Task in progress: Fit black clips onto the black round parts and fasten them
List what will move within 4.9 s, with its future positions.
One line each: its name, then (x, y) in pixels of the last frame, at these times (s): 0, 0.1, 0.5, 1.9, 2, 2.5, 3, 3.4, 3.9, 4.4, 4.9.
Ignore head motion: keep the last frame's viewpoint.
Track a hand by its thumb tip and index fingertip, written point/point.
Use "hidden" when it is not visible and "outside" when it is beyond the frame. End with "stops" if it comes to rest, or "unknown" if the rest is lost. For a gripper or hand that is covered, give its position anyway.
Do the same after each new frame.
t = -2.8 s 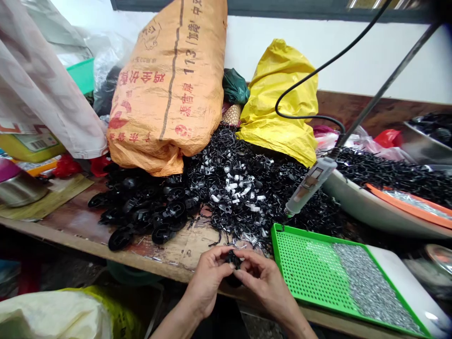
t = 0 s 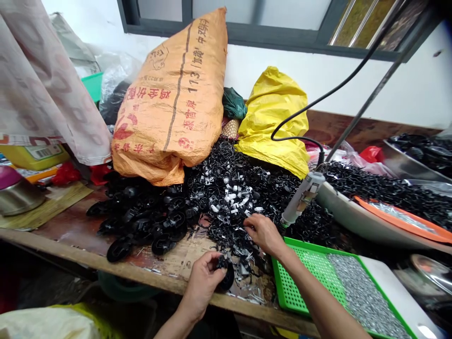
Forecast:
black round plastic body: (224, 274) (223, 274) (223, 271) (216, 281) (216, 284) (214, 280) (229, 274) (225, 286) (235, 284) (237, 296) (235, 313)
thin black plastic clip: hidden hidden hidden hidden hidden hidden (232, 258) (235, 270) (237, 269) (237, 275) (237, 291)
left hand: (228, 269)/(226, 258) (228, 270)/(227, 259) (223, 265)/(222, 255) (214, 283)/(221, 271) (214, 285)/(221, 275) (215, 280)/(219, 270) (228, 269)/(227, 256) (231, 284)/(232, 271) (239, 282)/(238, 269) (240, 292)/(239, 275) (238, 309)/(241, 295)
right hand: (247, 228)/(243, 229) (235, 225)/(231, 225) (243, 217)/(239, 214) (207, 228)/(206, 230) (201, 231)/(200, 232) (219, 227)/(216, 229) (231, 255)/(230, 255) (243, 266)/(241, 275) (241, 271)/(240, 273) (244, 280)/(243, 284) (241, 286)/(244, 280)

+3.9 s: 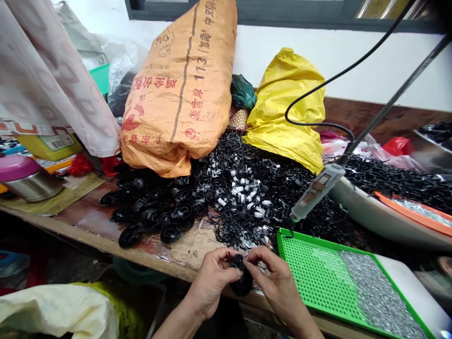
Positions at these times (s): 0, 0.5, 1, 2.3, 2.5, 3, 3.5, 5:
black round plastic body: (240, 276) (242, 287) (240, 304) (226, 263) (230, 265) (231, 257) (246, 268) (188, 243)
thin black plastic clip: (243, 261) (243, 267) (243, 282) (212, 248) (216, 247) (217, 240) (233, 247) hidden
thin black plastic clip: hidden hidden hidden (241, 248) (247, 254) (265, 249) (252, 259) hidden
left hand: (245, 274)/(243, 261) (246, 284)/(245, 267) (243, 300)/(246, 286) (227, 258)/(225, 246) (230, 259)/(228, 248) (233, 253)/(230, 242) (247, 261)/(243, 248) (187, 241)/(184, 231)
right hand: (247, 264)/(246, 265) (250, 272)/(249, 276) (247, 278)/(250, 272) (245, 247)/(247, 252) (249, 261)/(242, 251) (269, 256)/(261, 256) (266, 277)/(250, 267) (228, 253)/(217, 253)

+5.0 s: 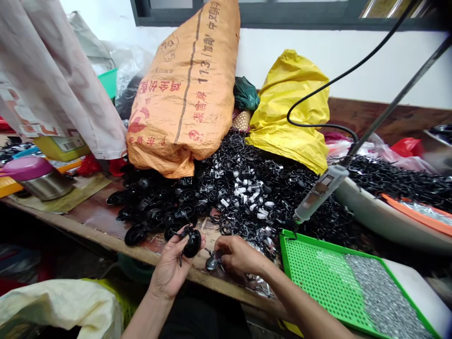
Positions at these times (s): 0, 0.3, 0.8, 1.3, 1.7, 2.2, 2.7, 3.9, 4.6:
black round plastic body: (191, 242) (196, 248) (206, 253) (222, 257) (230, 259) (233, 256) (228, 294) (284, 305) (287, 296)
gray electric screwdriver: (320, 193) (320, 193) (320, 193) (320, 193) (320, 193) (320, 193) (320, 193) (321, 192) (390, 230)
small black plastic cover: (213, 263) (221, 256) (221, 260) (226, 259) (231, 255) (232, 251) hidden (284, 298) (285, 284)
left hand: (190, 239)/(188, 230) (196, 243)/(195, 232) (206, 245)/(206, 234) (224, 253)/(226, 240) (236, 269)/(237, 244) (242, 265)/(242, 243) (236, 299)/(244, 281) (290, 328)/(290, 298) (292, 296)/(289, 278)
right hand: (230, 253)/(220, 253) (235, 246)/(223, 248) (222, 266)/(224, 256) (232, 268)/(228, 243) (238, 268)/(232, 246) (248, 270)/(253, 243) (242, 280)/(236, 281) (306, 205)/(313, 189) (348, 225)/(367, 208)

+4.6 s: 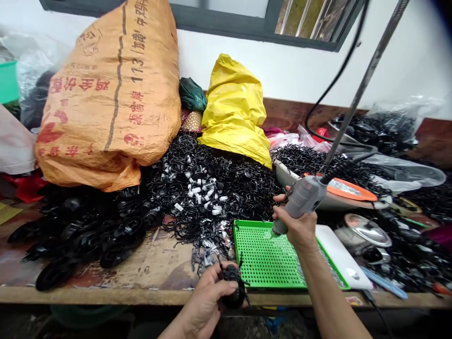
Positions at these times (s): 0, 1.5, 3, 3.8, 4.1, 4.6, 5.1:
black round plastic body: (232, 287) (226, 289) (230, 298) (232, 298) (235, 301) (232, 300) (221, 294)
gray electric screwdriver: (299, 204) (305, 238) (294, 234) (298, 236) (301, 241) (301, 244) (298, 248)
small black plastic cover: (231, 276) (224, 276) hidden hidden hidden hidden (219, 282)
left hand: (236, 286)/(235, 268) (230, 287)/(230, 271) (235, 310)/(247, 280) (230, 315)/(247, 280) (233, 315)/(250, 282) (233, 321)/(249, 290) (228, 291)/(228, 277)
right hand: (275, 207)/(287, 189) (278, 248)/(288, 212) (271, 242)/(281, 211) (272, 243)/(284, 210) (272, 249)/(285, 215) (268, 248)/(284, 214) (264, 254)/(278, 219)

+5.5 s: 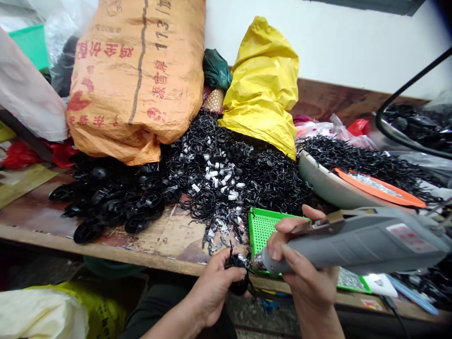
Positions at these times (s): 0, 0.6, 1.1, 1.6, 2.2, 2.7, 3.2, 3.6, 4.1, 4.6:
black round plastic body: (237, 275) (245, 280) (247, 283) (247, 282) (242, 277) (241, 277) (244, 284) (237, 266) (237, 265) (235, 262)
gray electric screwdriver: (353, 244) (405, 243) (350, 209) (349, 210) (356, 244) (334, 241) (347, 267) (352, 206) (341, 206) (373, 213)
small black plastic cover: (236, 264) (247, 270) (247, 271) (248, 271) (240, 264) (239, 265) (243, 272) (238, 256) (238, 255) (234, 250)
left hand: (246, 273)/(247, 262) (255, 290)/(257, 270) (254, 285)/(254, 267) (253, 287)/(252, 265) (252, 278)/(252, 262) (252, 280)/(252, 262) (251, 289)/(254, 271) (243, 273)/(242, 249) (241, 265)/(241, 247) (240, 258)/(237, 245)
right hand: (289, 244)/(309, 211) (335, 248)/(344, 217) (314, 207)/(333, 193) (314, 207)/(333, 192) (319, 248)/(333, 208) (297, 247)/(309, 211) (293, 274)/(299, 242) (315, 206)/(334, 190) (307, 205)/(324, 191) (325, 210)/(347, 190)

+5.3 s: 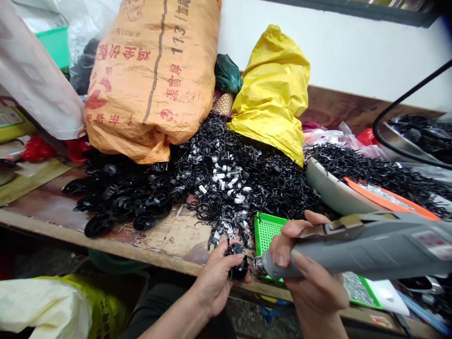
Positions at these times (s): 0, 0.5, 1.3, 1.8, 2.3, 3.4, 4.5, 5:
black round plastic body: (237, 263) (242, 277) hidden hidden hidden hidden hidden hidden
gray electric screwdriver: (360, 249) hidden (307, 186) (283, 176) stops
small white gearbox: hidden hidden hidden hidden hidden (205, 242) (205, 252) (207, 267)
left hand: (245, 256)/(243, 242) (254, 277)/(253, 262) unknown
right hand: (303, 250)/(314, 217) (290, 286)/(296, 262) (283, 189)/(295, 179) (273, 207)/(291, 194) (222, 250)/(218, 243) (212, 253)/(205, 240) (215, 248)/(207, 245) (216, 269)/(206, 269)

